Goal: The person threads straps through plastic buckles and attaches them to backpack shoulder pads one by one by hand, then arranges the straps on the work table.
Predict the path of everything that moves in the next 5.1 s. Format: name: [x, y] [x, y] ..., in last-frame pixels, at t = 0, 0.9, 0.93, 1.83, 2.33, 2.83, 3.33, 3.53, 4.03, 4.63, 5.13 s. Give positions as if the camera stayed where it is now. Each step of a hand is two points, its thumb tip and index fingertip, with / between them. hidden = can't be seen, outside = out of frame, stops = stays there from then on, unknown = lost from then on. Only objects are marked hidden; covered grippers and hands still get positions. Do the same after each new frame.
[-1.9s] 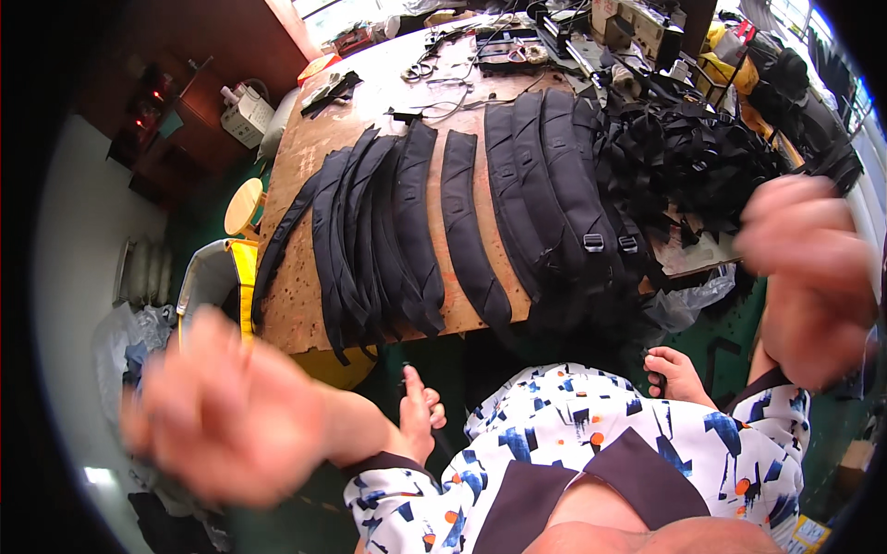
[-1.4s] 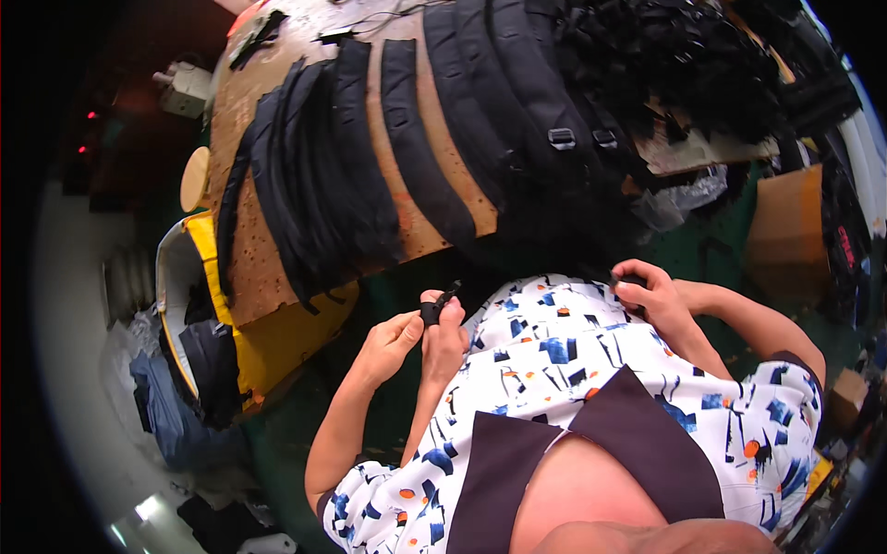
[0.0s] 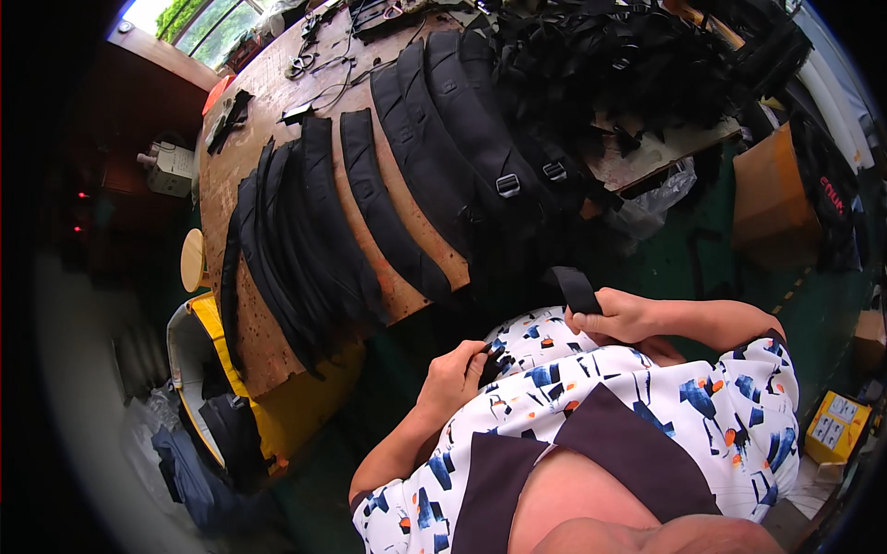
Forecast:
left hand: [482, 351]/[482, 347] [281, 417]/[281, 417] [283, 412]/[282, 412] [523, 323]/[526, 304] [527, 294]/[516, 267] [548, 320]/[547, 286] [545, 311]/[538, 301] [543, 308]/[536, 298] [542, 311]/[536, 300] [491, 276]/[489, 259] [480, 287]/[485, 268]
right hand: [567, 319]/[577, 331] [811, 222]/[793, 228] [806, 217]/[789, 223] [520, 229]/[518, 253] [521, 228]/[518, 249] [533, 234]/[528, 249] [616, 214]/[614, 230] [689, 213]/[684, 219] [546, 326]/[535, 309] [533, 320]/[534, 305] [527, 318]/[527, 321]

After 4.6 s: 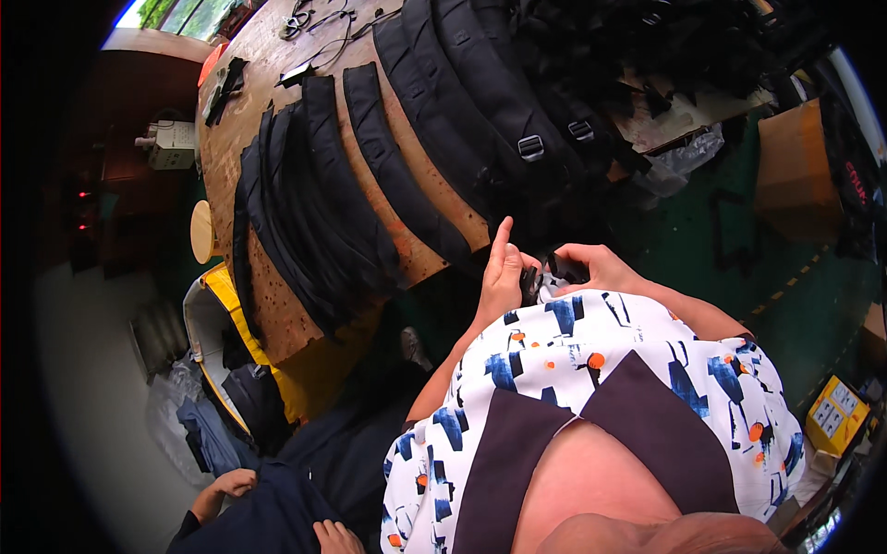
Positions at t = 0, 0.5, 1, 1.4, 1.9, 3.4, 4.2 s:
left hand: [511, 241]/[509, 221] [500, 255]/[505, 232] [531, 294]/[533, 299] [502, 264]/[522, 276] [496, 265]/[512, 278] [515, 265]/[519, 289] [559, 309]/[558, 287]
right hand: [555, 288]/[555, 271] [548, 286]/[548, 288] [546, 280]/[552, 283] [558, 243]/[548, 253] [561, 252]/[551, 237] [561, 267]/[551, 263] [614, 221]/[622, 218]

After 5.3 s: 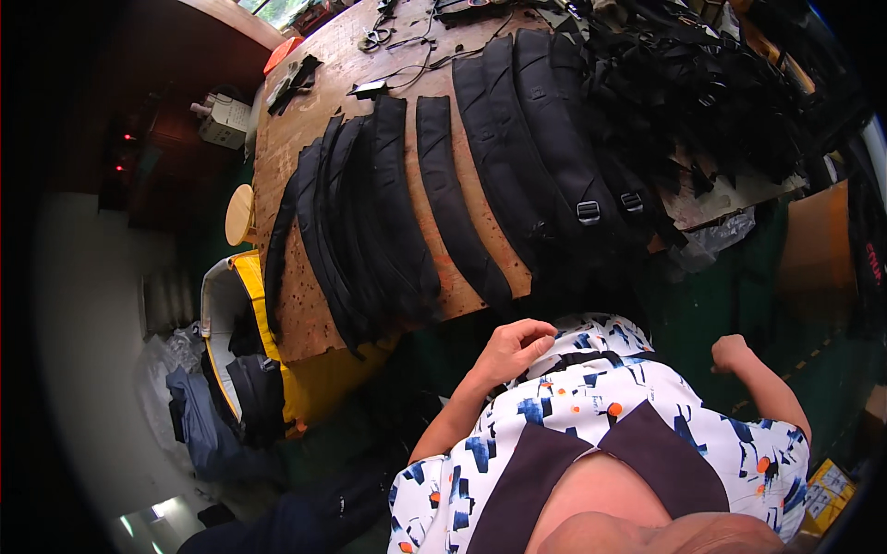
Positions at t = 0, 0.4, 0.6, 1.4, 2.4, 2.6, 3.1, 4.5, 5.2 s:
black padded shoulder pad: [449, 205] [449, 205] [452, 200] [452, 176] [450, 188] stops
black webbing strap with buckle: hidden hidden hidden hidden [634, 170] [595, 222] [477, 313] [464, 313] [482, 308]
left hand: [550, 336]/[553, 328] [465, 302]/[463, 292] [486, 307]/[476, 294] [497, 265]/[495, 254] [609, 213]/[574, 149] [585, 258]/[581, 209] [461, 314]/[433, 312] [481, 352]/[451, 314] [494, 336]/[468, 306]
right hand: [704, 372]/[712, 363] [516, 287]/[513, 265] [508, 279]/[501, 245] [642, 111]/[647, 100] [653, 134]/[628, 100] [620, 208]/[593, 177] [498, 281]/[474, 253] [470, 290]/[460, 295] [489, 292]/[479, 289]

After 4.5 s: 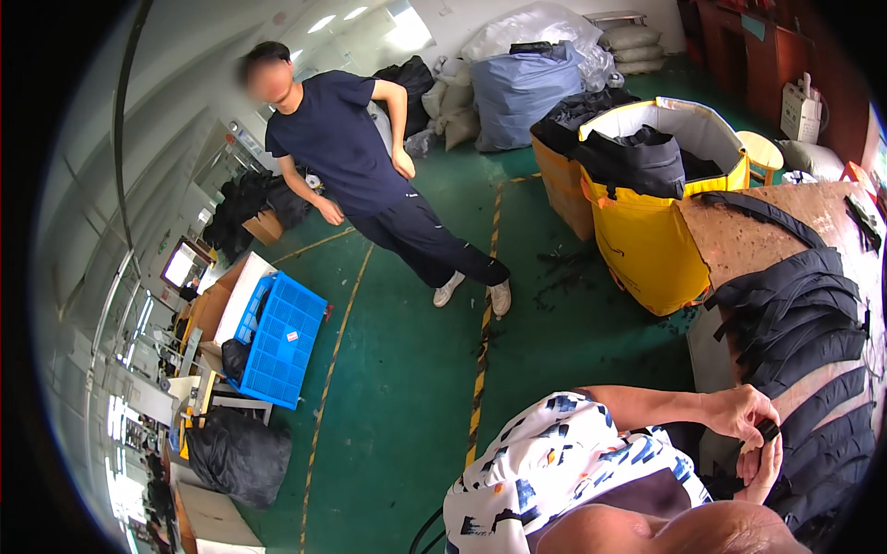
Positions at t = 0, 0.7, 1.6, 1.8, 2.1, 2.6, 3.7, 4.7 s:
black padded shoulder pad: [825, 399] [825, 399] [825, 399] [825, 399] [825, 399] [825, 399] [825, 399] [809, 418]
black webbing strap with buckle: [766, 431] [759, 442] [767, 443] [763, 451] [755, 455] [753, 457] [724, 466] [737, 448]
left hand: [754, 451]/[774, 422] [748, 456]/[771, 435] [774, 427]/[769, 433] [770, 439]/[771, 439] [756, 458]/[776, 434] [756, 438]/[774, 426] [721, 479]/[743, 465] [738, 449]/[744, 448]
right hand: [775, 434]/[767, 423] [764, 447]/[762, 436] [777, 446]/[767, 450] [772, 454]/[764, 454] [750, 461]/[760, 450] [752, 476]/[760, 472] [736, 461]/[732, 466] [762, 452]/[756, 454]

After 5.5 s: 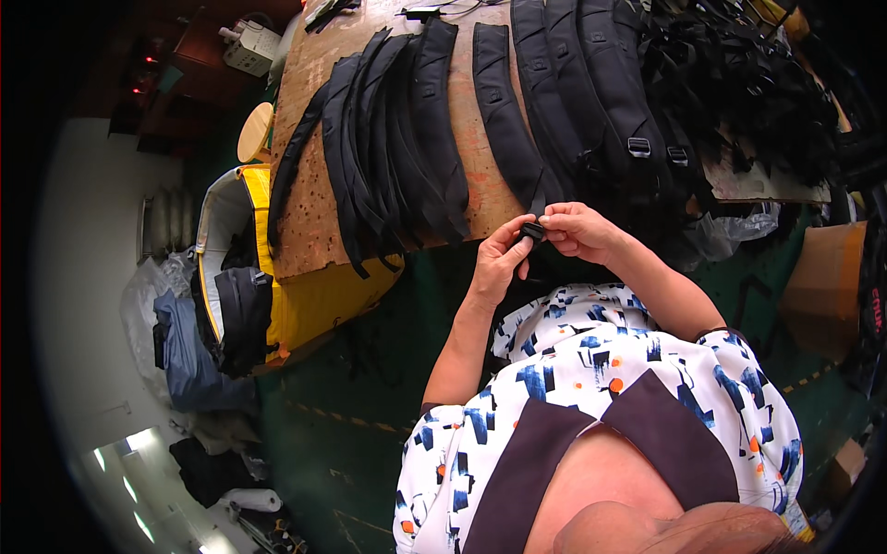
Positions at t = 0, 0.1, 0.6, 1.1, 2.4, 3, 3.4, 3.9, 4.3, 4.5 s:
black padded shoulder pad: [504, 122] [503, 123] [494, 119] [494, 121] [502, 129] [501, 129] [504, 127] [494, 118] [515, 80] [517, 81]
black webbing strap with buckle: [532, 233] [532, 232] [531, 225] [532, 225] [537, 228] [530, 229] [533, 222] [518, 212] [555, 194] [558, 204]
left hand: [529, 235]/[534, 215] [530, 234]/[535, 216] [528, 219]/[528, 204] [532, 226]/[523, 215] [545, 233]/[538, 216] [519, 219]/[530, 220] [522, 215]/[530, 210] [512, 203]/[519, 196] [491, 192]/[478, 174] [473, 179]/[466, 166]
right hand: [543, 212]/[551, 222] [542, 217]/[547, 226] [543, 235]/[549, 231] [542, 218]/[546, 222] [548, 217]/[554, 215] [550, 222]/[550, 215] [550, 234]/[556, 233] [534, 175]/[530, 143] [560, 148]/[556, 136] [559, 161]/[563, 144]

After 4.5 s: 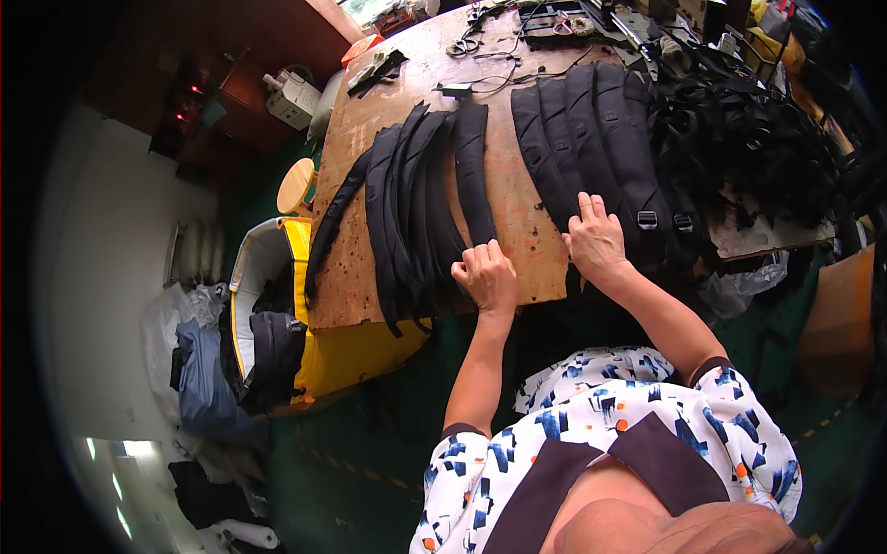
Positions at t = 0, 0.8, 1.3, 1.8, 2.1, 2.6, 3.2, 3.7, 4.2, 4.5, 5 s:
black padded shoulder pad: [471, 180] [509, 188] [509, 190] stops
black webbing strap with buckle: hidden hidden [687, 116] [725, 70] [721, 53] [604, 159] [533, 237] [519, 289] [527, 308] [535, 291] [533, 307]
left hand: [499, 251]/[494, 239] [551, 285]/[550, 273] [579, 288]/[579, 277] [579, 292]/[581, 281] [581, 259]/[584, 247] [607, 198]/[589, 157] [495, 231]/[522, 209] [432, 317]/[457, 305] [540, 310]/[525, 279] [529, 306]/[521, 285] [548, 309]/[526, 283]
right hand: [577, 235]/[580, 218] [670, 193]/[684, 190] [678, 120]/[691, 113] [743, 70]/[734, 63] [737, 41]/[717, 25] [619, 110]/[598, 100] [695, 129]/[694, 88] [581, 243]/[576, 218] [541, 286]/[528, 277] [548, 282]/[542, 265] [547, 298]/[540, 287]

